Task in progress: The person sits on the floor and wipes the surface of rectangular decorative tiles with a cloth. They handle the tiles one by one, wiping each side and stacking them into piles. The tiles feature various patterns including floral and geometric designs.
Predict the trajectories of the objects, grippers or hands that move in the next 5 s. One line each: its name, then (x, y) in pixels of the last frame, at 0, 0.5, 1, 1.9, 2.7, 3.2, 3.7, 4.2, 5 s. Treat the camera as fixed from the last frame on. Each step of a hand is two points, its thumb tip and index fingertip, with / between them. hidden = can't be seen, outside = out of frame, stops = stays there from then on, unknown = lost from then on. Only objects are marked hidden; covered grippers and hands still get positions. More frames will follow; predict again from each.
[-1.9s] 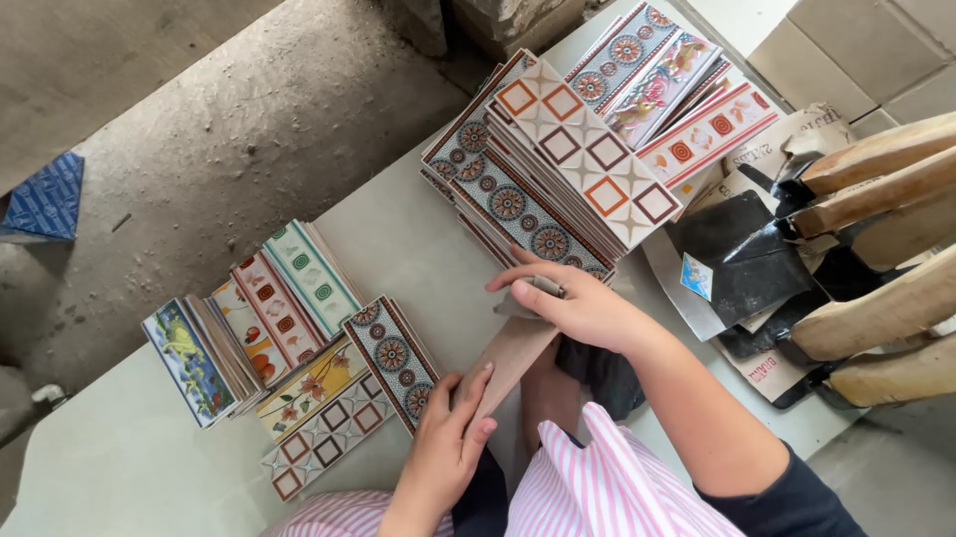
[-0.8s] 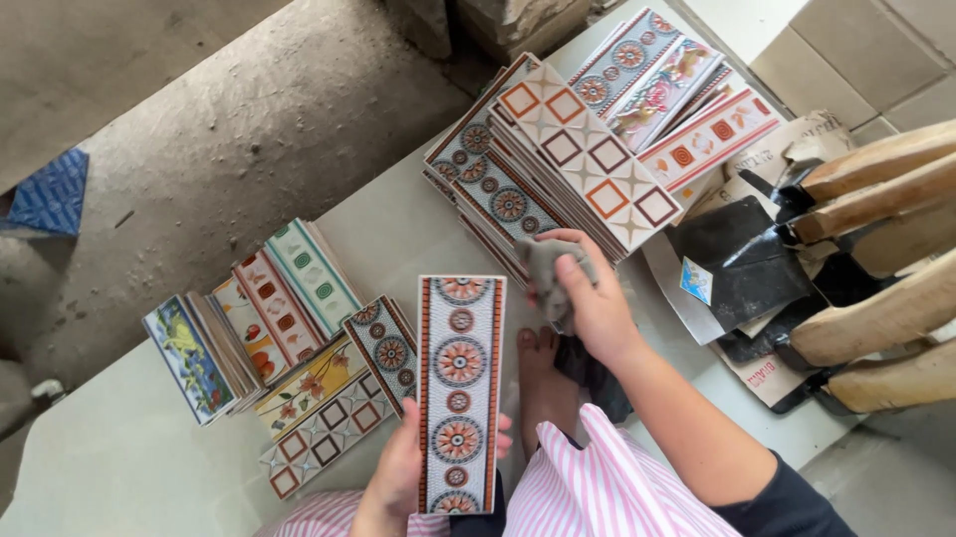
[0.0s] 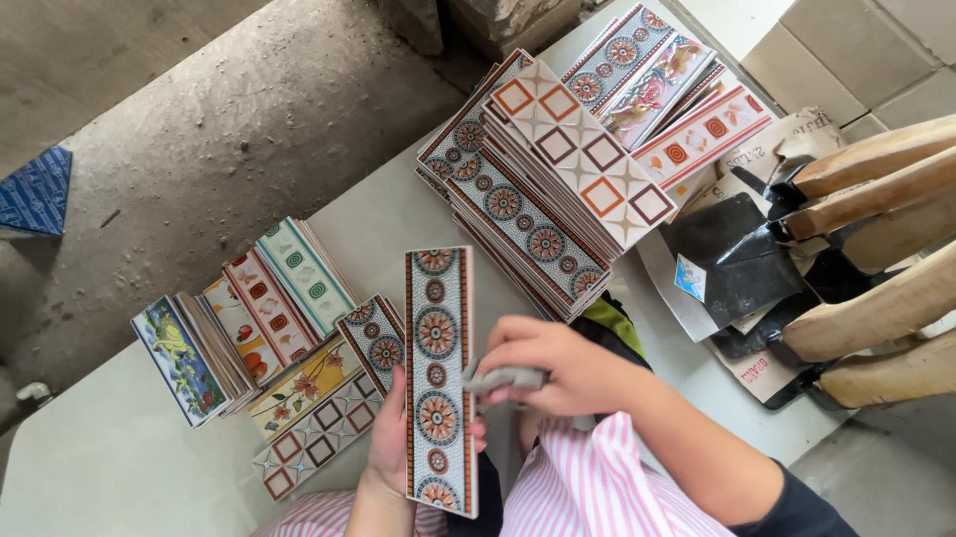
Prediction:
grey wiping cloth: (502, 380) (474, 281) (496, 294) (431, 408) (435, 396) (433, 399) (451, 465) (478, 409) (440, 361)
tile with orange round medallions: (441, 379) (471, 351) (467, 351) (424, 320) (436, 340) (418, 334) (410, 333) (392, 346) (452, 403)
left hand: (399, 368)/(476, 382) (476, 370)/(471, 323) (449, 391)/(474, 321) (382, 331)/(462, 308) (407, 345)/(470, 332) (408, 347)/(397, 303) (374, 341)/(434, 311) (355, 355)/(416, 323) (420, 408)/(466, 390)
right hand: (492, 399)/(473, 382) (487, 305)/(472, 289) (484, 310)/(472, 276) (439, 416)/(428, 413) (436, 389)/(422, 382) (434, 393)/(420, 391) (451, 471)/(446, 460) (479, 426)/(453, 407) (432, 367)/(425, 342)

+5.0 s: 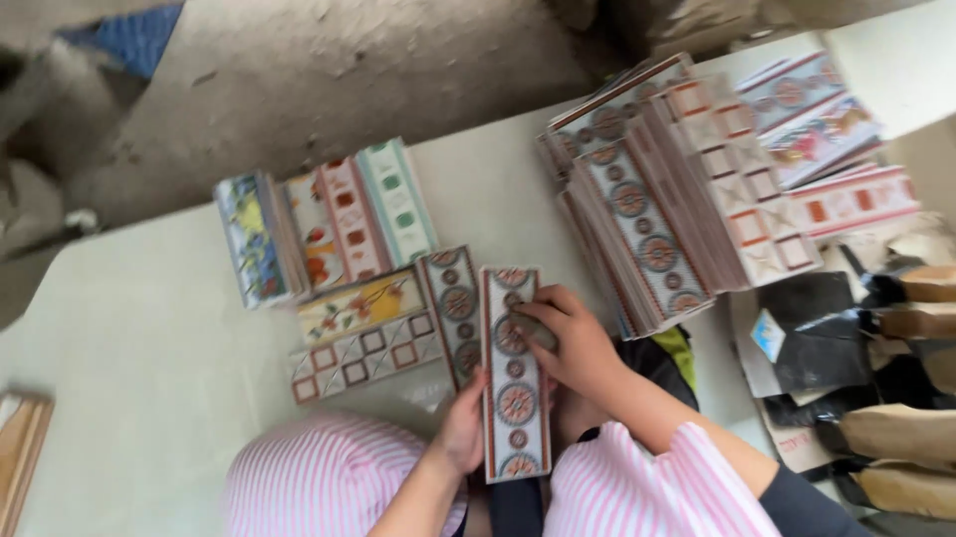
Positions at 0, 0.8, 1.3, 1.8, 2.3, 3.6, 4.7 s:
grey wiping cloth: (530, 330) (485, 326) (517, 337) (520, 383) (521, 376) (562, 342) (686, 350)
tile with orange round medallions: (514, 373) (494, 348) (470, 342) (455, 333) (461, 328) stops
tile with orange round medallions: (642, 227) (642, 227) (642, 227) (642, 227) (642, 227) (642, 227) (617, 222)
left hand: (484, 368)/(529, 363) (450, 346)/(480, 333) (434, 335)/(468, 323) (421, 336)/(414, 316) (436, 329)/(419, 302) (454, 334)/(411, 302) (611, 303)/(606, 293)
right hand: (521, 332)/(519, 306) (479, 331)/(471, 310) (498, 343)/(497, 307) (489, 366)/(484, 337) (494, 366)/(489, 331) (542, 335)/(546, 292) (674, 305)/(679, 298)

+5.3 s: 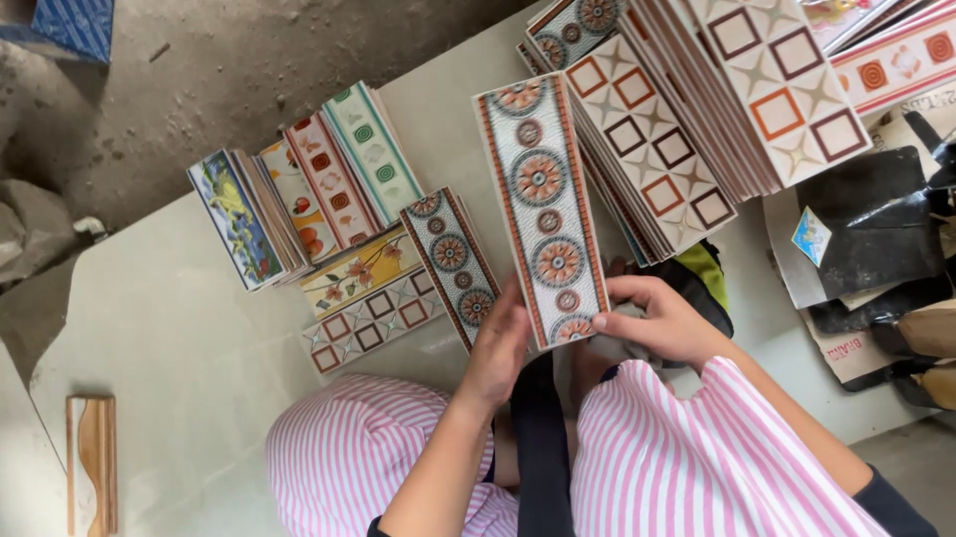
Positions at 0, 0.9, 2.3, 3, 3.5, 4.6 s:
grey wiping cloth: (627, 325) (470, 358) (534, 289) (549, 250) (516, 262) (478, 368)
tile with orange round medallions: (547, 215) (473, 267) (540, 318) (538, 313) (525, 299) (499, 282)
left hand: (527, 303)/(530, 259) (423, 297)/(510, 272) (498, 319)/(562, 336) (487, 308)/(563, 327) (480, 296)/(554, 309) (456, 293)/(530, 283)
right hand: (582, 323)/(574, 308) (493, 367)/(465, 357) (534, 291)/(552, 288) (536, 265)/(545, 251) (513, 282)/(515, 276) (496, 386)/(479, 379)

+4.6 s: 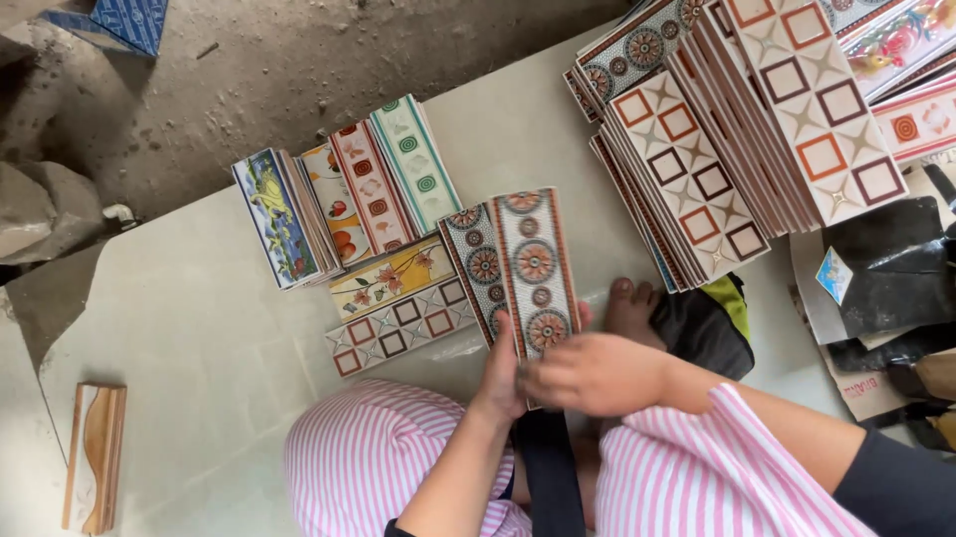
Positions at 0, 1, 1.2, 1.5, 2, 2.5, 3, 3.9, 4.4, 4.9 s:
grey wiping cloth: (526, 379) (537, 402) (577, 280) (553, 357) (587, 333) (572, 361) (673, 240) (675, 232) (585, 364) (578, 358)
tile with orange round medallions: (541, 297) (552, 304) (574, 311) (586, 325) (599, 305) (591, 301) (611, 315) (576, 339) (508, 300) (506, 299)
left hand: (502, 304)/(572, 300) (505, 309)/(578, 309) (531, 311)/(598, 321) (534, 336)/(566, 329) (615, 388)/(596, 339) (612, 392)/(588, 306) (613, 388)/(596, 316) (551, 325)/(617, 362) (477, 309)/(496, 296) (483, 319)/(465, 291)
right hand: (544, 397)/(525, 390) (549, 418)/(533, 410) (586, 297)/(574, 278) (554, 359)/(543, 350) (578, 344)/(574, 323) (572, 371)/(565, 348) (649, 232)/(665, 217) (659, 228)/(658, 205) (555, 356)/(560, 360) (557, 352)/(568, 352)

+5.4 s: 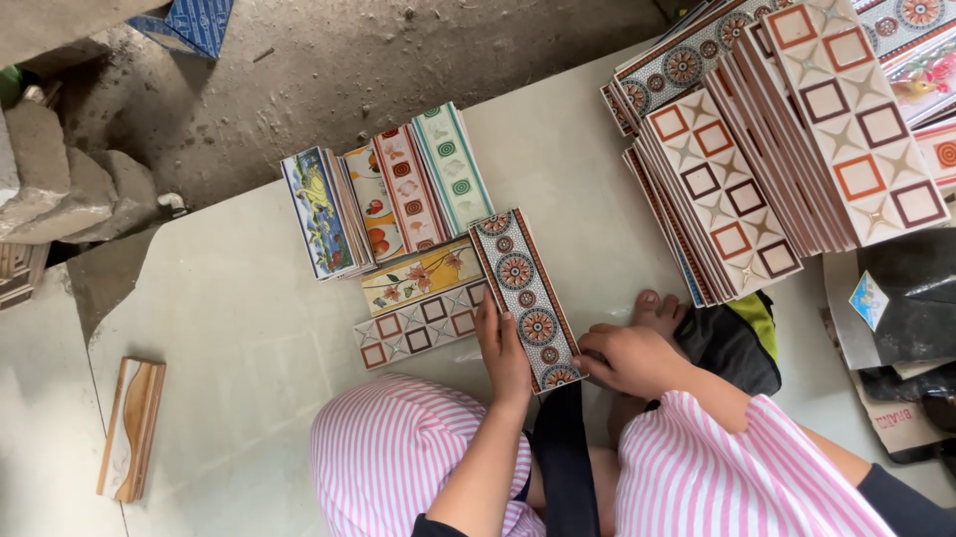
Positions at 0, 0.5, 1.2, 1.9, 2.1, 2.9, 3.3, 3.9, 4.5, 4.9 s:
grey wiping cloth: (596, 365) (636, 350) (698, 327) (752, 314) (680, 310) (570, 356) (565, 329) (571, 365) stops
cream tile with orange and brown squares: (721, 189) (721, 189) (721, 189) (685, 225) (678, 223) (578, 281) (593, 285) (618, 295) (590, 274) (586, 269)
left hand: (503, 313)/(481, 287) (501, 313)/(483, 286) (661, 294)/(655, 273) (635, 270)/(683, 268) (628, 270)/(667, 278) (524, 341)/(584, 337) (532, 343)/(588, 334) (548, 347)/(596, 341) (533, 334)/(577, 324) (544, 338)/(580, 312)
right hand: (575, 356)/(582, 354) (589, 377)/(584, 346) (685, 291)/(748, 233) (741, 267)/(725, 264) (655, 326)/(657, 283) (585, 373)/(560, 355) (566, 339)/(556, 320) (580, 376)/(563, 353) (575, 385)/(567, 371) (579, 379)/(565, 357)

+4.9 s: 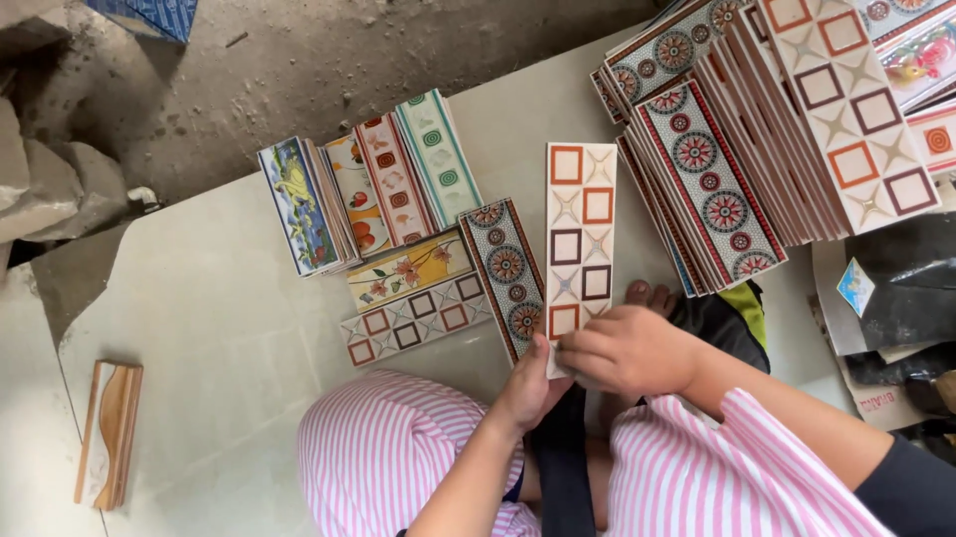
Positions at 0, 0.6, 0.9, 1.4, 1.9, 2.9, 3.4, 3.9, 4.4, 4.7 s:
grey wiping cloth: (568, 365) (554, 357) (581, 378) (578, 323) (629, 290) (626, 270) (601, 313) (691, 261) (643, 227) (573, 340)
cream tile with orange and brown squares: (580, 261) (549, 255) (541, 251) (569, 259) (602, 283) (626, 303) (624, 305) (576, 277) (605, 296) (609, 291)
left hand: (536, 332)/(572, 304) (532, 334)/(552, 298) (518, 328)/(536, 288) (523, 328)/(556, 301) (555, 345)/(602, 325) (571, 372)/(620, 350) (575, 379)/(602, 346) (529, 368)/(583, 340) (550, 387)/(600, 346) (554, 380)/(582, 358)
right hand: (574, 376)/(559, 353) (565, 376)/(549, 348) (600, 398)/(572, 375) (584, 352)/(572, 330) (611, 289)/(608, 274) (613, 293)/(612, 252) (610, 371)/(590, 309) (675, 277)/(697, 238) (656, 261)/(635, 213) (595, 363)/(566, 343)

